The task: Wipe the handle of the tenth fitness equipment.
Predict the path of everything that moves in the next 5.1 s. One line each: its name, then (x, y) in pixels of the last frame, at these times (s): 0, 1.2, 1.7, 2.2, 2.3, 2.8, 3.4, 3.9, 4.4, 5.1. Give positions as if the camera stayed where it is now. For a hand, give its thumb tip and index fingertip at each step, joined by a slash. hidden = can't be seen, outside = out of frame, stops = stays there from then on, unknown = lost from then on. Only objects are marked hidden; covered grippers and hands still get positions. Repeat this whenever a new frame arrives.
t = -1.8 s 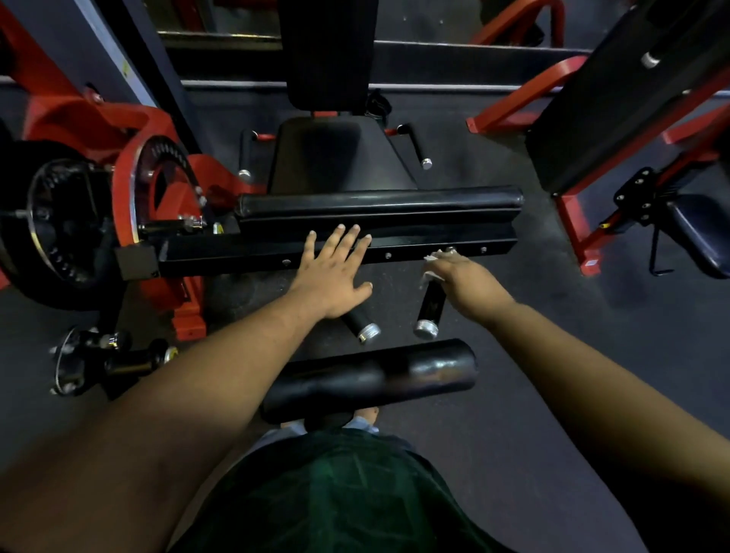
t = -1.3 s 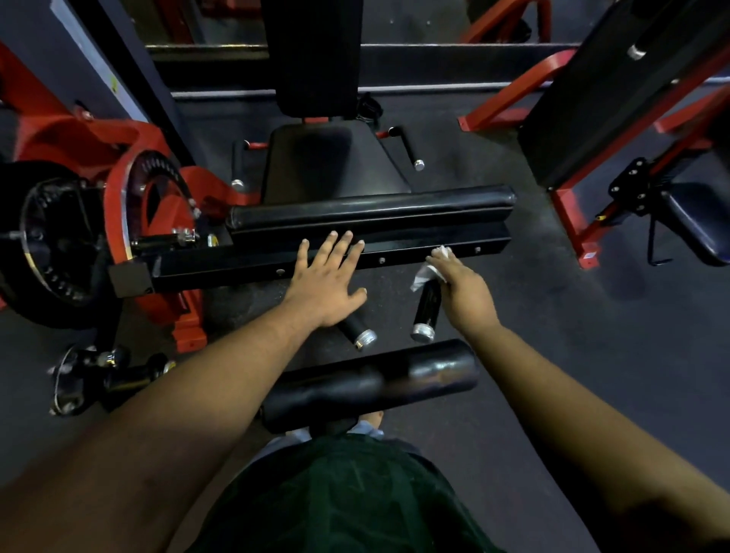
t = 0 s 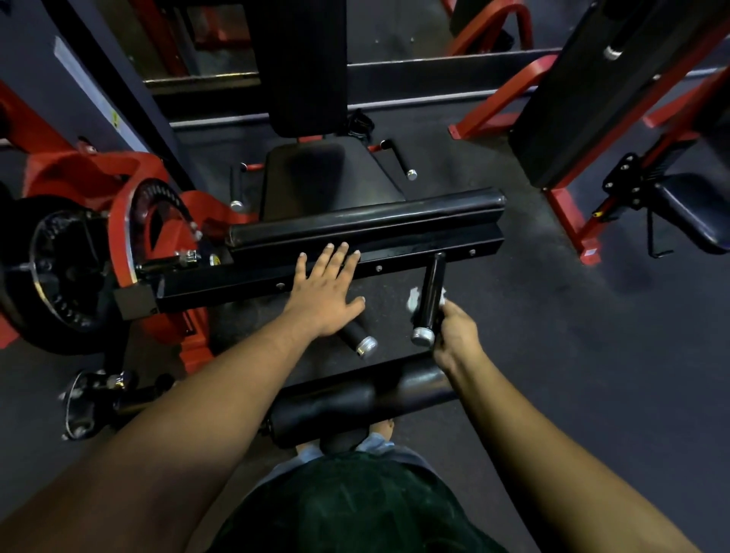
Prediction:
white wet wipe: (416, 300) (313, 292) (355, 319) (332, 302) (351, 317) (301, 314) (290, 287) (356, 320) (347, 313) (334, 332)
left hand: (363, 295)/(354, 249) (273, 306)/(265, 258) (271, 307)/(265, 259) (269, 309)/(265, 259) (270, 308)/(264, 259) (270, 309)/(265, 260) (267, 308)/(264, 259) (266, 309)/(264, 258) (266, 309)/(264, 259) (272, 301)/(265, 259)
right hand: (431, 301)/(414, 299) (338, 307)/(323, 291) (366, 336)/(369, 332) (359, 336)/(327, 303) (374, 342)/(353, 314) (333, 328)/(296, 308) (318, 316)/(297, 282) (377, 339)/(368, 335) (378, 349)/(344, 321) (369, 325)/(346, 316)

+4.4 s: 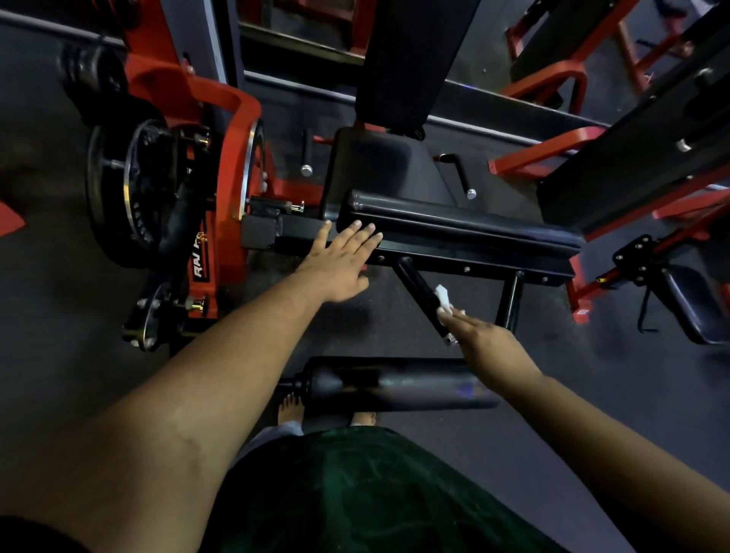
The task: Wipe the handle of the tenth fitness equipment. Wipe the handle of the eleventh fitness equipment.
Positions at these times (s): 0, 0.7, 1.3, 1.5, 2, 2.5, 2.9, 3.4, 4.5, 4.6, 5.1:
white wet wipe: (444, 301) (434, 314) (450, 336) (468, 316) (589, 355) (719, 464) outside outside outside (717, 234) (670, 191)
left hand: (365, 276)/(377, 230) (374, 270)/(376, 230) (375, 273)/(376, 229) (392, 273)/(387, 231) (580, 381)/(564, 366) (703, 433)/(725, 450) outside outside (729, 221)/outside (705, 210)/(713, 214) (649, 182)/(643, 164)
right hand: (465, 341)/(440, 307) (469, 317)/(451, 303) (448, 303)/(431, 329) (466, 320)/(462, 343) (588, 373)/(579, 368) outside outside outside outside/(726, 250) outside/(718, 230) (700, 181)/(696, 174)

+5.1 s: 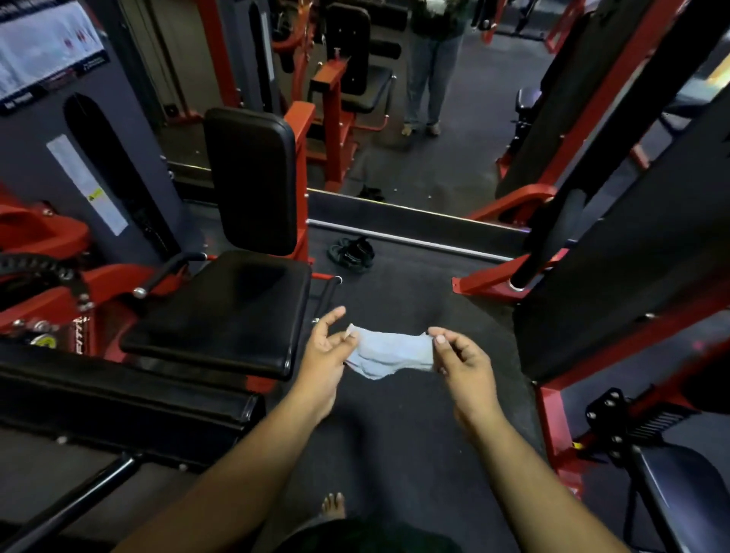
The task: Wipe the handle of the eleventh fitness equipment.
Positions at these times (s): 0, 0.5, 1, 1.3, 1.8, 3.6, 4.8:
white wet wipe: (390, 352) (372, 294) (361, 228) (352, 233) (325, 210) (328, 274) (318, 299)
left hand: (357, 338)/(350, 315) (334, 276)/(333, 279) (370, 204)/(370, 205) (333, 215)/(352, 235) (304, 204)/(312, 199) (308, 291)/(300, 278) (308, 291)/(300, 277)
right hand: (437, 341)/(431, 332) (407, 288)/(417, 297) (362, 239)/(360, 237) (348, 217)/(342, 215) (335, 204)/(327, 199) (336, 274)/(330, 273) (323, 296)/(316, 303)

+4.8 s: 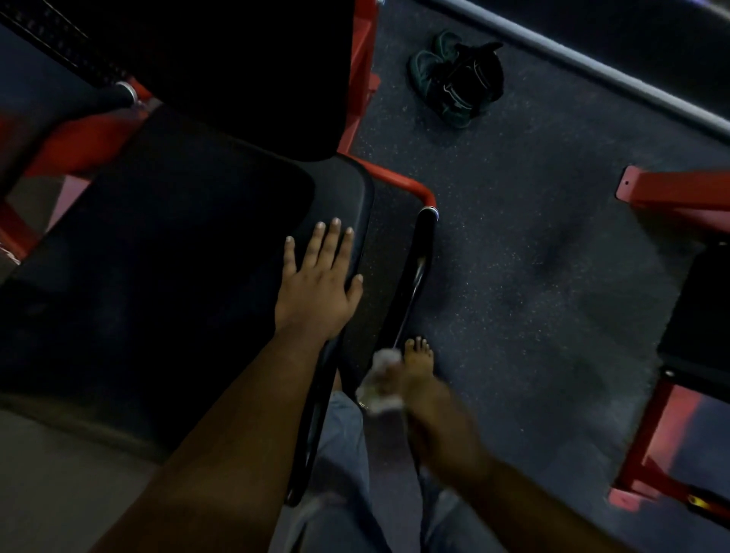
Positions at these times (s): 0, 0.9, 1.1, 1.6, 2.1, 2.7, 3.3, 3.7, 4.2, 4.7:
white wet wipe: (381, 382) (423, 253) (402, 330) (403, 233) (359, 392) (402, 256) (424, 219) (394, 332) (428, 237) (437, 215)
right hand: (396, 390)/(373, 379) (419, 281)/(414, 254) (400, 359)/(406, 326) (428, 243)/(415, 228) (393, 422)/(356, 408) (414, 260)/(401, 266) (438, 233)/(422, 224) (411, 355)/(391, 327) (435, 254)/(419, 247) (431, 214)/(427, 213)

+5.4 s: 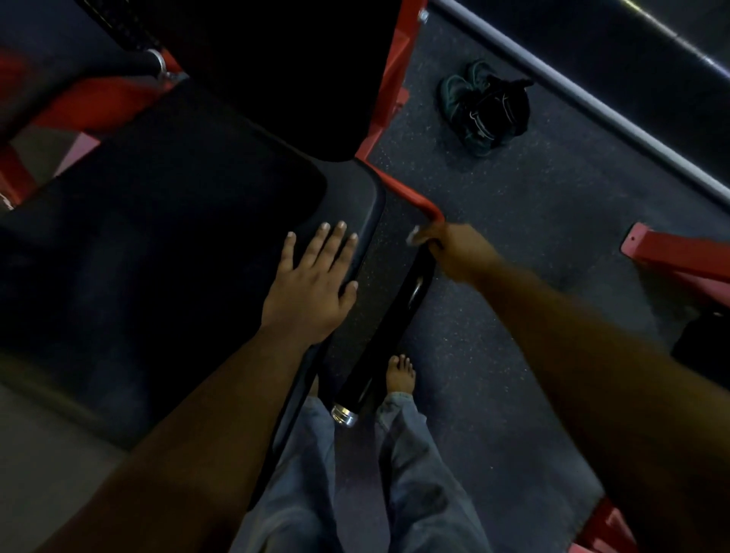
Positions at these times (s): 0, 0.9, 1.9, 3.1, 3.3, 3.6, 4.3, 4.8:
white wet wipe: (415, 237) (365, 337) (438, 276) (392, 315) (350, 383) (295, 335) (99, 102) (121, 65)
left hand: (352, 279)/(347, 233) (353, 279)/(347, 232) (352, 279)/(347, 232) (299, 330)/(287, 283) (276, 366)/(260, 306) (200, 388)/(169, 321) (89, 223)/(40, 183) (119, 226)/(67, 190)
right hand: (432, 236)/(417, 236) (371, 373)/(347, 361) (442, 280)/(432, 268) (396, 370)/(381, 314) (349, 434)/(338, 382) (315, 347)/(287, 333) (101, 87)/(85, 85) (116, 54)/(111, 51)

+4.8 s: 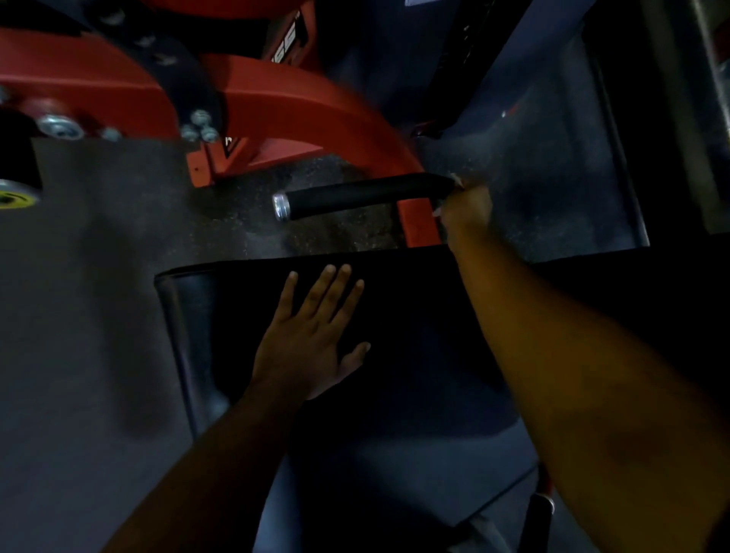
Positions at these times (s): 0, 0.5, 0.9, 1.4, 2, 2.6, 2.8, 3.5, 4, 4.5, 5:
white wet wipe: (449, 196) (341, 186) (436, 175) (451, 177) (351, 195) (281, 193) (393, 163) (429, 198) (411, 192) (307, 207) (339, 186)
left hand: (363, 341)/(352, 281) (363, 341)/(353, 283) (364, 339)/(352, 279) (364, 340)/(352, 281) (302, 329)/(287, 271) (266, 333)/(256, 270) stops
right hand: (457, 194)/(451, 180) (350, 205)/(328, 182) (438, 188)/(424, 174) (459, 184)/(449, 165) (363, 211)/(346, 179) (282, 212)/(270, 185) (386, 178)/(393, 161) (427, 198)/(413, 183) (386, 205)/(393, 192) (318, 231)/(309, 196) (325, 206)/(321, 178)

